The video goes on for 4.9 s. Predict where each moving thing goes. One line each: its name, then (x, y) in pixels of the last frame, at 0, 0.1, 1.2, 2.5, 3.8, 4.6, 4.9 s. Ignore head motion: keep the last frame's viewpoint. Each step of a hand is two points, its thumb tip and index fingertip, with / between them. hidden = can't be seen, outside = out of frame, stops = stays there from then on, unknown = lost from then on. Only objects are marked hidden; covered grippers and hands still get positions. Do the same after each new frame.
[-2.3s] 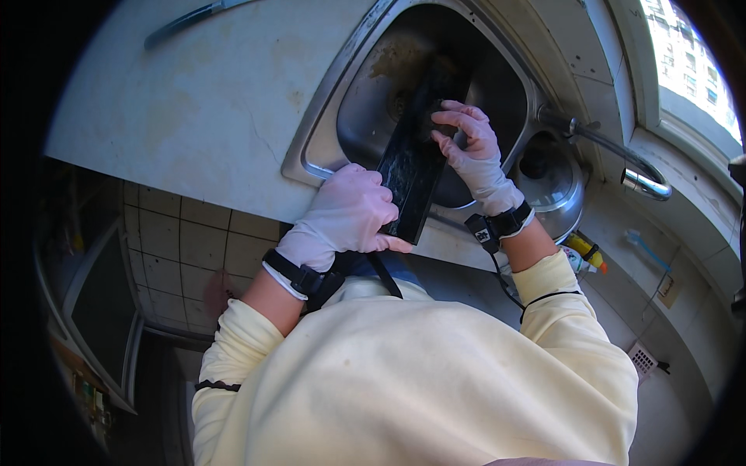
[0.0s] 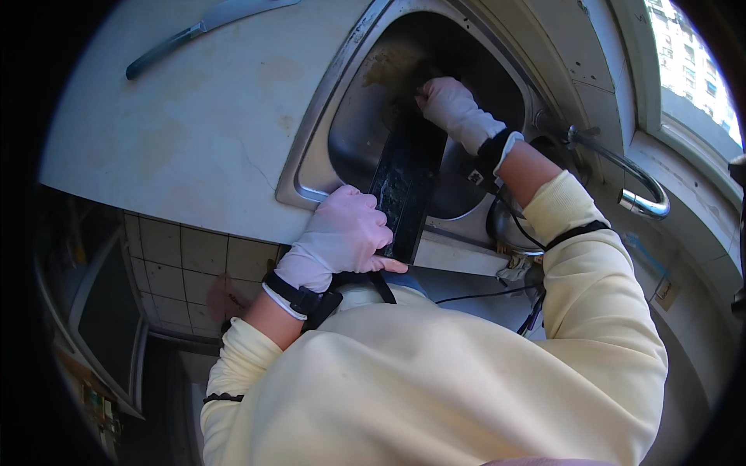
steel wool scrubber: (420, 93) (421, 84) (433, 110) (430, 112) (445, 79) (423, 116) (443, 83)
right hand: (418, 103)/(421, 99) (420, 101)/(424, 98) (439, 121)/(435, 116) (438, 126)/(431, 120) (448, 88)/(445, 77) (429, 131)/(430, 122) (447, 90)/(449, 80)

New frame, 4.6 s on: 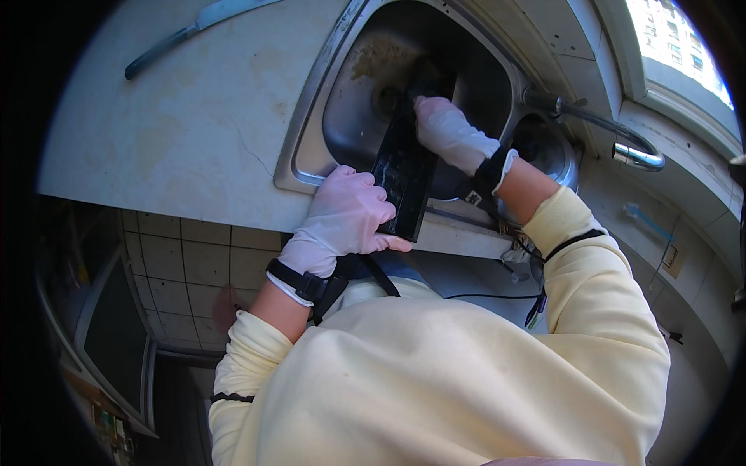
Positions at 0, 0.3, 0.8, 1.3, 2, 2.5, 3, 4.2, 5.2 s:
long black grease tray: (410, 147) (414, 147) (396, 140) (380, 110) (378, 107) (388, 102) (390, 115) (411, 108) (402, 116)
steel wool scrubber: (414, 105) (430, 73) (423, 86) (434, 78) (424, 76) (352, 126) (423, 94) hidden (402, 107)
left hand: (401, 245)/(374, 220) (401, 245)/(376, 221) (359, 235)/(361, 217) (322, 156)/(313, 135) (304, 149)/(306, 125) (306, 147)/(313, 116) (314, 146)/(322, 120) (342, 153)/(349, 132) (335, 151)/(343, 131)
right hand: (421, 118)/(420, 110) (434, 79)/(435, 70) (420, 90)/(427, 79) (425, 76)/(433, 72) (417, 81)/(432, 72) (348, 145)/(360, 126) (412, 100)/(430, 92) (378, 119)/(377, 125) (403, 104)/(403, 117)

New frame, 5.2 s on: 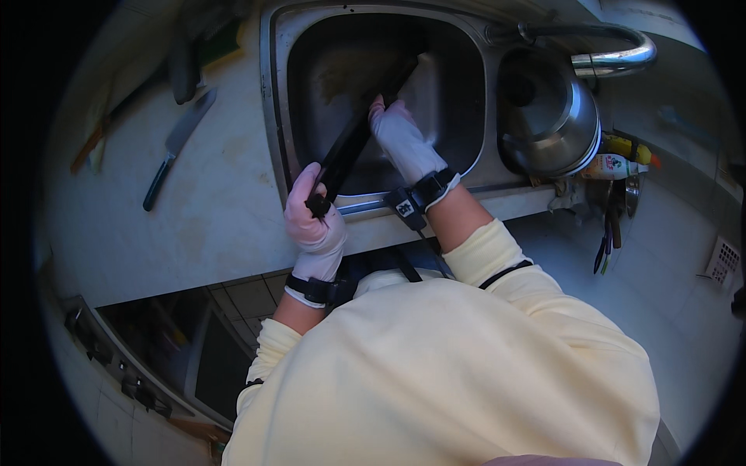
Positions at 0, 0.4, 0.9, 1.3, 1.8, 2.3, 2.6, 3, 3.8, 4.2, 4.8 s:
steel wool scrubber: (386, 103) (382, 130) (379, 128) (377, 126) (375, 124) hidden hidden hidden (335, 164) (358, 135) (344, 150)
left hand: (320, 186)/(313, 171) (315, 188)/(312, 170) (317, 186)/(314, 170) (314, 193)/(309, 171) (315, 192)/(311, 172) (315, 192)/(311, 169) (314, 184)/(312, 164) (317, 183)/(310, 165) (309, 183)/(299, 165) stops
right hand: (383, 101)/(393, 109) (388, 112)/(382, 122) (403, 82)/(407, 82) (385, 94)/(394, 100) (380, 121)/(386, 118) (363, 142)/(370, 135) (369, 127)/(372, 121) (362, 132)/(370, 138) (330, 180)/(328, 167) (350, 149)/(354, 138) (343, 151)/(351, 145)

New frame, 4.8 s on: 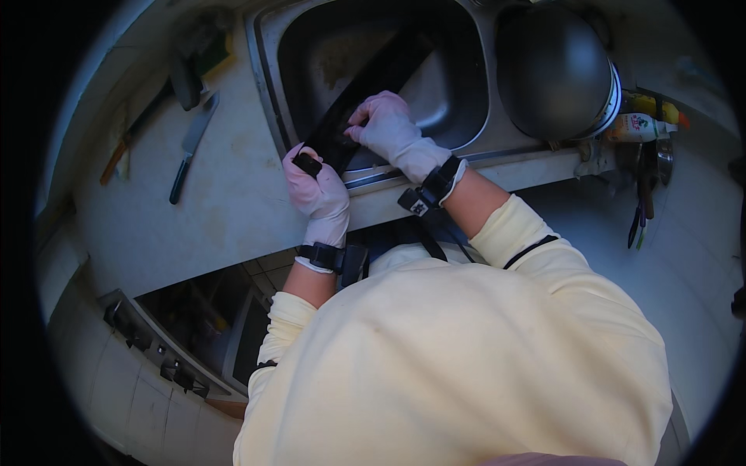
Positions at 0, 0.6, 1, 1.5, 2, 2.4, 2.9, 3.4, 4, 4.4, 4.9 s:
long black grease tray: (360, 100) (360, 106) (361, 95) (365, 99) (363, 100) (363, 100) (360, 109) (366, 103) (330, 117) (339, 119) (424, 100)
steel wool scrubber: (352, 128) (376, 93) (349, 132) (351, 147) (353, 134) (343, 152) (400, 91) (418, 70) (435, 64) (445, 83) (503, 146)
left hand: (315, 162)/(306, 148) (317, 162)/(304, 149) (319, 159)/(310, 145) (325, 157)/(312, 143) (321, 161)/(308, 144) (318, 154)/(308, 145) (317, 157)/(307, 146) (311, 157)/(303, 146) (216, 175)/(216, 159) (208, 124)/(213, 107) (309, 39)/(310, 34)
right hand: (351, 130)/(358, 123) (373, 99)/(379, 97) (353, 142)/(358, 124) (364, 152)/(343, 136) (369, 157)/(350, 141) (359, 163)/(348, 162) (411, 97)/(391, 94) (427, 79)/(410, 67) (443, 76)/(425, 57) (443, 103)/(439, 83) (491, 135)/(488, 119)

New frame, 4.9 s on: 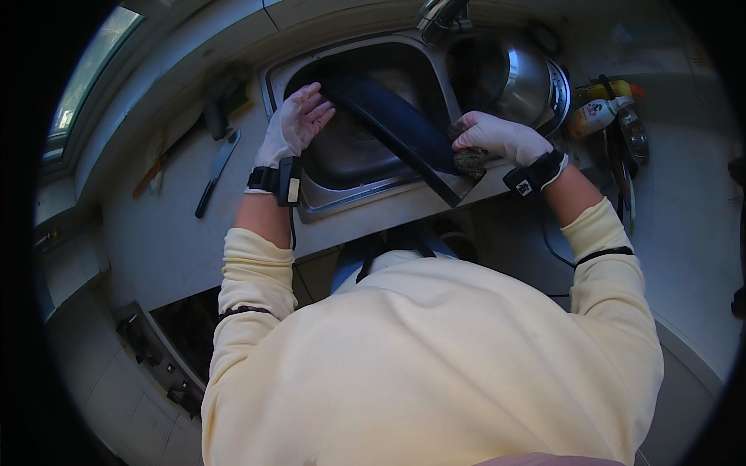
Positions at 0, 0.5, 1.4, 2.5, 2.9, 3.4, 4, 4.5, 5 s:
long black grease tray: (399, 128) (342, 145) (331, 147) (338, 144) stops
steel wool scrubber: (469, 156) (362, 198) (353, 131) (367, 124) (366, 115) (368, 100) hidden hidden hidden
left hand: (308, 87)/(310, 85) (323, 164)/(318, 155) (330, 199)/(306, 187) (353, 193)/(345, 186) stops
right hand: (455, 147)/(454, 137) (361, 180)/(361, 182) (351, 140)/(347, 122) (360, 121)/(360, 113) (361, 117)/(360, 110) (365, 110)/(366, 107) (365, 114)/(365, 111) (366, 108)/(366, 106) (362, 124)/(362, 120)

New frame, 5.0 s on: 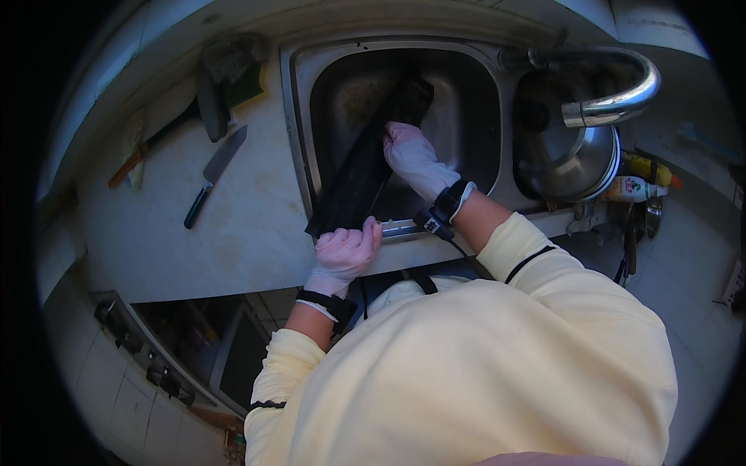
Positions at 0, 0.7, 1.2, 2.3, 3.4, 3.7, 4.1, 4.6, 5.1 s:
steel wool scrubber: hidden hidden hidden hidden hidden hidden hidden (398, 110) (411, 93)
right hand: (391, 125)/(391, 119) (397, 117)/(398, 116) (395, 119)/(396, 116) (391, 120)/(392, 120) (393, 125)/(396, 124) (387, 136)/(388, 136) (385, 130)/(390, 132) (393, 121)/(397, 122) (399, 106)/(413, 90)

